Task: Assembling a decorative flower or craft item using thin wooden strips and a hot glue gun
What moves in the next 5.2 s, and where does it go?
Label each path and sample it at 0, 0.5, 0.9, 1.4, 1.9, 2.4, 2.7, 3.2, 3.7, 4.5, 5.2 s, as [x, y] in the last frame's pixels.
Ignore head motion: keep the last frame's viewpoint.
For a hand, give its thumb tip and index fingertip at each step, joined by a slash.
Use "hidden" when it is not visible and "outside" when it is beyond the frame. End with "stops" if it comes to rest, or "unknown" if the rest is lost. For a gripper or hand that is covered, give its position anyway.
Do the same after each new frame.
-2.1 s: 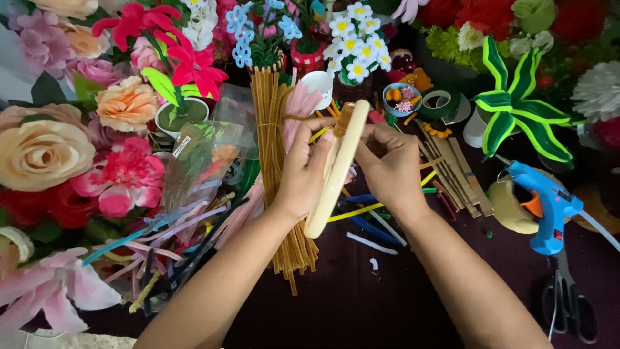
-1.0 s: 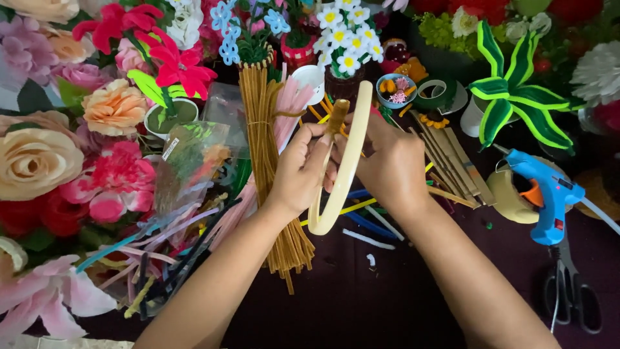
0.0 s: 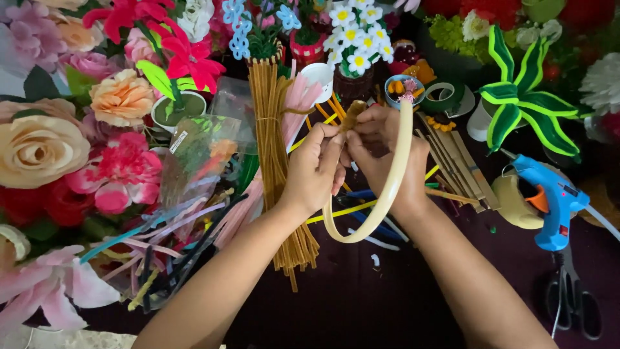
cream plastic headband: [380, 199] [318, 155] [313, 155] [293, 158] [283, 161] [228, 187] [224, 180] [285, 103] [333, 98] [320, 127] [345, 144]
brown pipe cleaner: [352, 118] [342, 114] [341, 111] [343, 111] [343, 110] [341, 115] [349, 115] [401, 93] [373, 104] [355, 110] [400, 194]
left hand: [337, 139]/[348, 140] [334, 136]/[335, 136] [335, 131]/[341, 125] [333, 131]/[342, 122] [332, 129]/[340, 123] [335, 137]/[340, 111] [337, 139]/[345, 110] [301, 110]/[321, 97] [350, 142]/[349, 110] [336, 127]/[339, 109] [377, 196]/[380, 193]
right hand: [351, 131]/[362, 115] [345, 134]/[350, 124] [348, 128]/[344, 125] [347, 126]/[340, 123] [341, 127]/[337, 122] [338, 134]/[333, 117] [344, 141]/[331, 124] [387, 119]/[382, 117] [351, 123]/[354, 126] [345, 135]/[344, 127] [379, 198]/[361, 197]

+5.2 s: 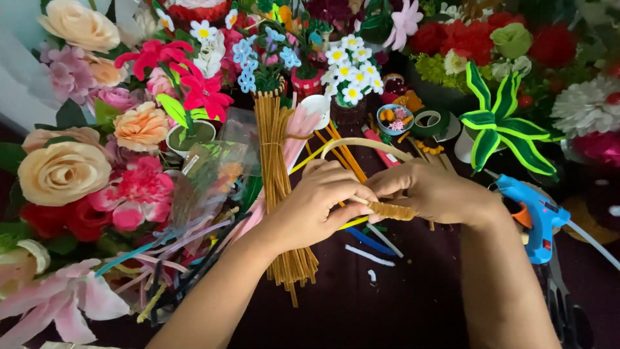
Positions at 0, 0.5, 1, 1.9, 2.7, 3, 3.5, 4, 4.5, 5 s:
cream plastic headband: [339, 165] [341, 191] [339, 195] [323, 135] [338, 180] [334, 179] [327, 180] [316, 139] [317, 162] [336, 194]
brown pipe cleaner: [389, 209] [387, 207] [378, 213] [345, 135] [390, 223] [387, 216] [375, 216] [352, 144] [353, 157] [382, 216]
left hand: [369, 211]/[372, 208] [361, 202]/[369, 180] [356, 210]/[351, 189] [326, 149]/[333, 165] [373, 231]/[350, 233] [369, 224]/[342, 231] [347, 214]/[331, 239] [330, 159]/[335, 167] [340, 165]/[336, 166] [366, 220]/[359, 219]
right hand: [371, 213]/[355, 212] [374, 202]/[366, 212] [366, 195]/[359, 196] [348, 159]/[337, 162] [396, 214]/[357, 219] [367, 223]/[355, 226] [363, 195]/[357, 200] [348, 166]/[346, 165] [351, 183]/[349, 184] [370, 224]/[359, 226]

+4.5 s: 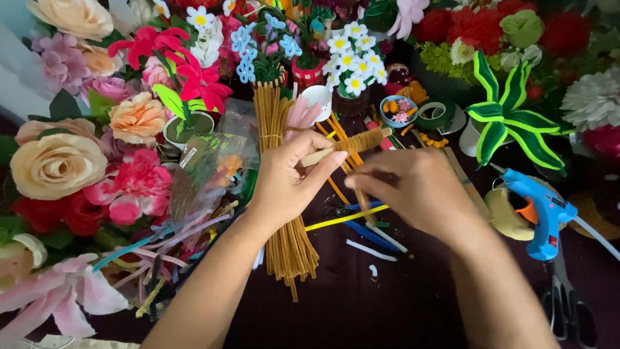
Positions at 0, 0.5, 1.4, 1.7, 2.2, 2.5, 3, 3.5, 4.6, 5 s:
cream plastic headband: [318, 156] [338, 189] [334, 189] [313, 126] [327, 149] [332, 161] [340, 182] [339, 188] [324, 151] [340, 186]
brown pipe cleaner: [356, 150] [385, 212] [373, 203] [364, 142] [359, 137] [374, 183] [387, 217] [383, 214] [364, 172] [386, 222]
left hand: [342, 159]/[337, 160] [369, 217]/[361, 215] [354, 206]/[349, 192] [340, 164]/[341, 180] [339, 156]/[339, 175] [352, 189]/[331, 211] [367, 220]/[350, 233] [351, 214]/[347, 238] [345, 177]/[332, 203] [361, 220]/[342, 236]
right hand: [353, 177]/[351, 179] [373, 220]/[361, 222] [365, 185]/[354, 182] [363, 167]/[359, 162] [351, 160]/[344, 158] [419, 175]/[409, 178] [366, 232]/[355, 235] [364, 196]/[356, 200] [389, 164]/[387, 167] [374, 221]/[350, 227]

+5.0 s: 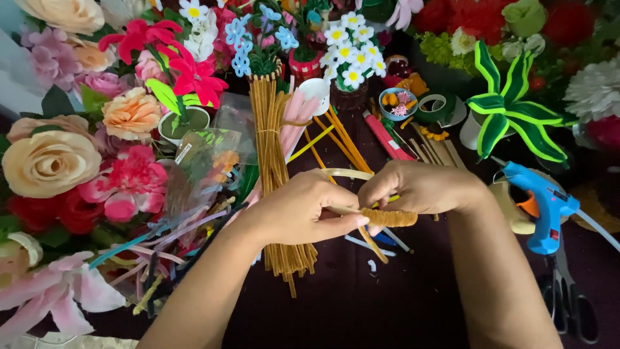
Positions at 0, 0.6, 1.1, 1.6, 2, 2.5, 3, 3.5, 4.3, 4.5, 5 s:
cream plastic headband: [337, 182] [336, 191] [326, 160] [328, 139] [329, 157] [331, 178] [330, 177] [323, 164] [320, 146] [329, 170] [341, 194]
brown pipe cleaner: [385, 218] [382, 217] [367, 175] [351, 128] [378, 193] [387, 217] [386, 221] [352, 191] [358, 154] [383, 203] [389, 220]
left hand: [359, 216]/[340, 233] [348, 222]/[341, 247] [335, 189]/[340, 209] [330, 148]/[335, 174] [354, 205]/[338, 221] [360, 222]/[344, 238] [352, 226]/[341, 251] [345, 199]/[346, 218] [344, 171]/[319, 192] [358, 214]/[338, 225] [364, 225]/[347, 237]
right hand: [373, 217]/[348, 223] [365, 200]/[352, 207] [348, 179]/[348, 175] [342, 152]/[340, 158] [398, 155]/[390, 145] [363, 243]/[360, 242] [363, 203]/[354, 210] [351, 183]/[350, 184] [370, 161]/[367, 161] [385, 174]/[371, 171] [369, 237]/[359, 239]

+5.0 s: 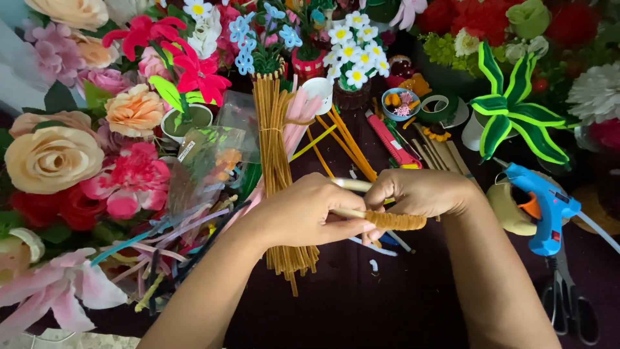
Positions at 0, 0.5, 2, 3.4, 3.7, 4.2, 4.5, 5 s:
cream plastic headband: [344, 194] [341, 190] [331, 155] [345, 200] [340, 176] [319, 150] [307, 130] [328, 127]
brown pipe cleaner: [391, 220] [387, 215] [364, 126] [395, 213] [386, 208] [367, 189] [365, 123] [359, 111]
left hand: [367, 225]/[349, 237] [351, 219]/[354, 240] [347, 158]/[341, 161] [365, 214]/[372, 211] [355, 209]/[356, 215] [352, 194]/[347, 187] [345, 157]/[354, 155] [340, 145]/[351, 146]
right hand: [371, 237]/[361, 239] [369, 197]/[356, 201] [349, 151]/[349, 135] [376, 207]/[356, 212] [369, 195]/[352, 199] [362, 183]/[355, 170] [355, 148]/[356, 149] [351, 143]/[345, 140]

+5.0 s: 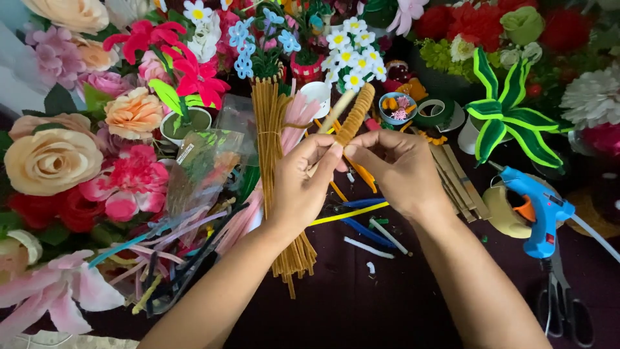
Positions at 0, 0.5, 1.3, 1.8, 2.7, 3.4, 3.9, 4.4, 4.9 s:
cream plastic headband: [325, 131] [342, 157] [339, 160] [340, 192] [295, 108] [294, 108] [308, 117] [296, 97] [292, 101]
brown pipe cleaner: [355, 115] [352, 113] [353, 116] [359, 117] [424, 139] [366, 178] hidden hidden hidden
left hand: [336, 149]/[347, 150] [331, 142]/[339, 137] [330, 144]/[334, 127] [330, 143]/[337, 132] [352, 175]/[352, 183] [355, 175]/[350, 179] [346, 159]/[327, 146] [336, 146]/[334, 137] [329, 144]/[329, 137]
right hand: [347, 147]/[341, 144] [329, 146]/[325, 145] [333, 145]/[329, 145] [343, 151]/[339, 153] [365, 171]/[351, 172] [362, 172]/[363, 185] [353, 146]/[350, 144] [336, 143]/[338, 133] [336, 148]/[336, 136]

